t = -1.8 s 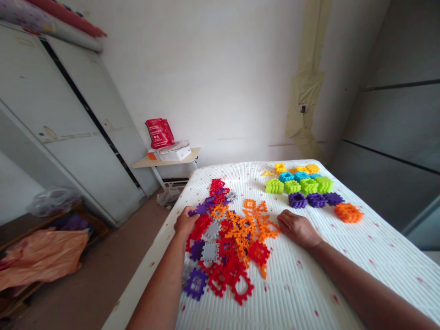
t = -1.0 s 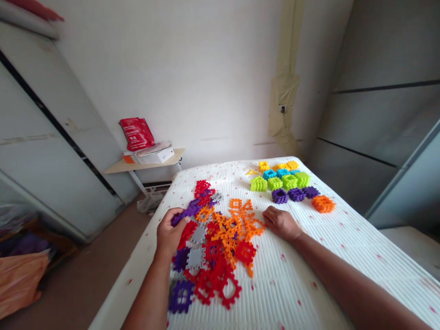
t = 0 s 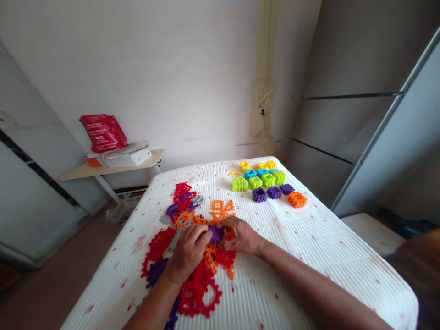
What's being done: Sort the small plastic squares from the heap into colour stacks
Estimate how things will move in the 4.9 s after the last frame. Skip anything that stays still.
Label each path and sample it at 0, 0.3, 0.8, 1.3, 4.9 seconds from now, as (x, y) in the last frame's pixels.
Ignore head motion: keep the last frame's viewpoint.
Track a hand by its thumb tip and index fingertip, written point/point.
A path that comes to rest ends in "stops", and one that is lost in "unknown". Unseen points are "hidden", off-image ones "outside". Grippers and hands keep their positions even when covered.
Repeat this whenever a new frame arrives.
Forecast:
solid purple plastic square: (217, 234) (241, 217) (260, 218) (279, 191) hidden
solid purple plastic square: hidden hidden (209, 240) (207, 237) (207, 228)
left hand: (204, 236)/(212, 234) (203, 234)/(210, 229) (211, 243)/(211, 232) (210, 239)/(208, 231) (206, 236)/(203, 216)
right hand: (223, 246)/(217, 229) (249, 226)/(243, 213) (266, 226)/(262, 214) (281, 199)/(282, 192) (229, 276)/(222, 275)

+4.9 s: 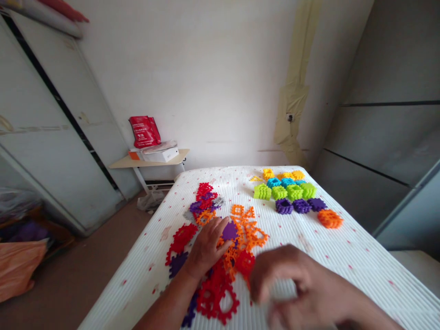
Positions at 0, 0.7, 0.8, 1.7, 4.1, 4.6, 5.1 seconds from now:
solid purple plastic square: (229, 232) (231, 235) (233, 236) (280, 234) (319, 198) (316, 200) hidden
left hand: (227, 239)/(227, 219) (228, 242)/(230, 223) (228, 243)/(229, 224) (168, 213)/(165, 210) unknown
right hand: (260, 289)/(249, 285) (238, 248)/(231, 229) (237, 249)/(231, 229) (289, 244)/(280, 229) (322, 202)/(325, 198) (320, 204)/(323, 201) (319, 199)/(324, 196)

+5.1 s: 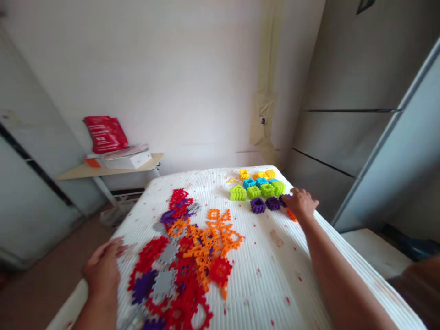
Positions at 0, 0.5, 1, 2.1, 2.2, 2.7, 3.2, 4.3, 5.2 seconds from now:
purple window-pattern plastic square: hidden hidden hidden (201, 229) (202, 230) (233, 225) (263, 233) (272, 199) (272, 200)
solid purple plastic square: hidden hidden hidden (205, 241) (205, 239) (200, 239) (199, 235) stops
left hand: (121, 239)/(119, 240) (149, 229)/(151, 223) (169, 218)/(171, 214) (203, 234)/(203, 238) (204, 236)/(202, 243) (198, 236)/(198, 233) (196, 233)/(195, 228) stops
right hand: (286, 195)/(290, 192) (238, 232)/(235, 233) (238, 231)/(238, 235) (201, 252)/(203, 231) (204, 249)/(204, 229) (238, 237)/(230, 220) (271, 236)/(265, 230) (275, 202)/(276, 197) (272, 199)/(270, 195)

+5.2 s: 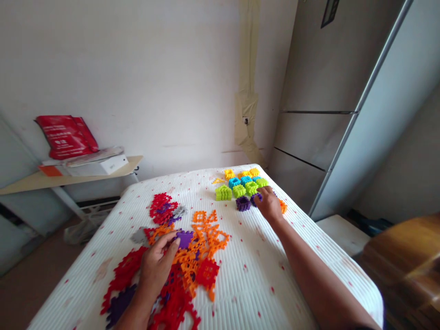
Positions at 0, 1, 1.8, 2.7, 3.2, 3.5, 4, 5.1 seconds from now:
solid purple plastic square: (184, 239) (188, 245) (194, 243) (273, 184) (270, 191) (269, 192) hidden hidden
left hand: (179, 240)/(178, 234) (181, 243)/(182, 232) (186, 245)/(184, 246) (142, 234)/(141, 231) (122, 234)/(119, 233) (123, 235)/(120, 233) (118, 239)/(117, 239) (70, 258)/(79, 255)
right hand: (257, 196)/(255, 193) (197, 253)/(191, 233) (201, 242)/(198, 233) (271, 188)/(274, 182) (270, 194)/(275, 191) (269, 195)/(274, 192) (258, 185)/(257, 182) (211, 229)/(210, 231)

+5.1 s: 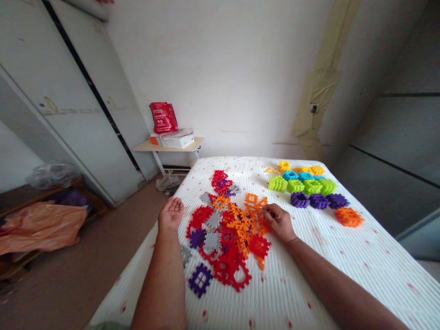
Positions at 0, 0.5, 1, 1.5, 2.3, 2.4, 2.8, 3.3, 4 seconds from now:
solid purple plastic square: (197, 238) (197, 238) (197, 238) (195, 235) (221, 229) (223, 219) (224, 217) stops
purple window-pattern plastic square: (201, 280) (201, 280) (201, 280) (201, 280) (201, 280) (199, 279) (210, 249) (216, 235) hidden
left hand: (171, 197)/(174, 197) (164, 198)/(166, 198) (149, 203)/(149, 201) (149, 203)/(149, 201) (198, 258)/(195, 228) (202, 294)/(201, 243) (214, 253)/(214, 228) (213, 219)/(210, 203) (212, 220)/(216, 210)
right hand: (265, 211)/(262, 213) (265, 212)/(263, 213) (235, 239)/(226, 235) (182, 270)/(183, 266) (222, 229)/(222, 228) (233, 222)/(232, 223) (247, 215)/(247, 217) (223, 222)/(226, 214) (229, 216)/(226, 211)

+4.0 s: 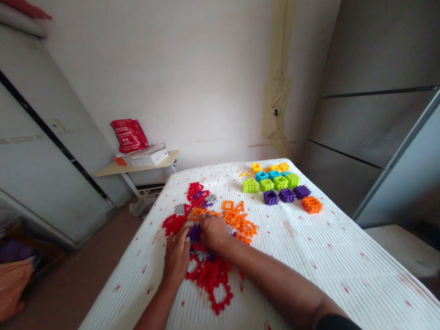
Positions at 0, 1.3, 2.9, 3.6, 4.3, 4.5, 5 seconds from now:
solid purple plastic square: (195, 233) (270, 222) (302, 189) stops
left hand: (187, 238)/(190, 226) (180, 243)/(170, 259) unknown
right hand: (205, 230)/(202, 225) (271, 229)/(275, 222) (302, 191)/(305, 190) (244, 222)/(241, 221) (224, 238)/(231, 229) (224, 238)/(230, 229) (221, 234)/(228, 227)

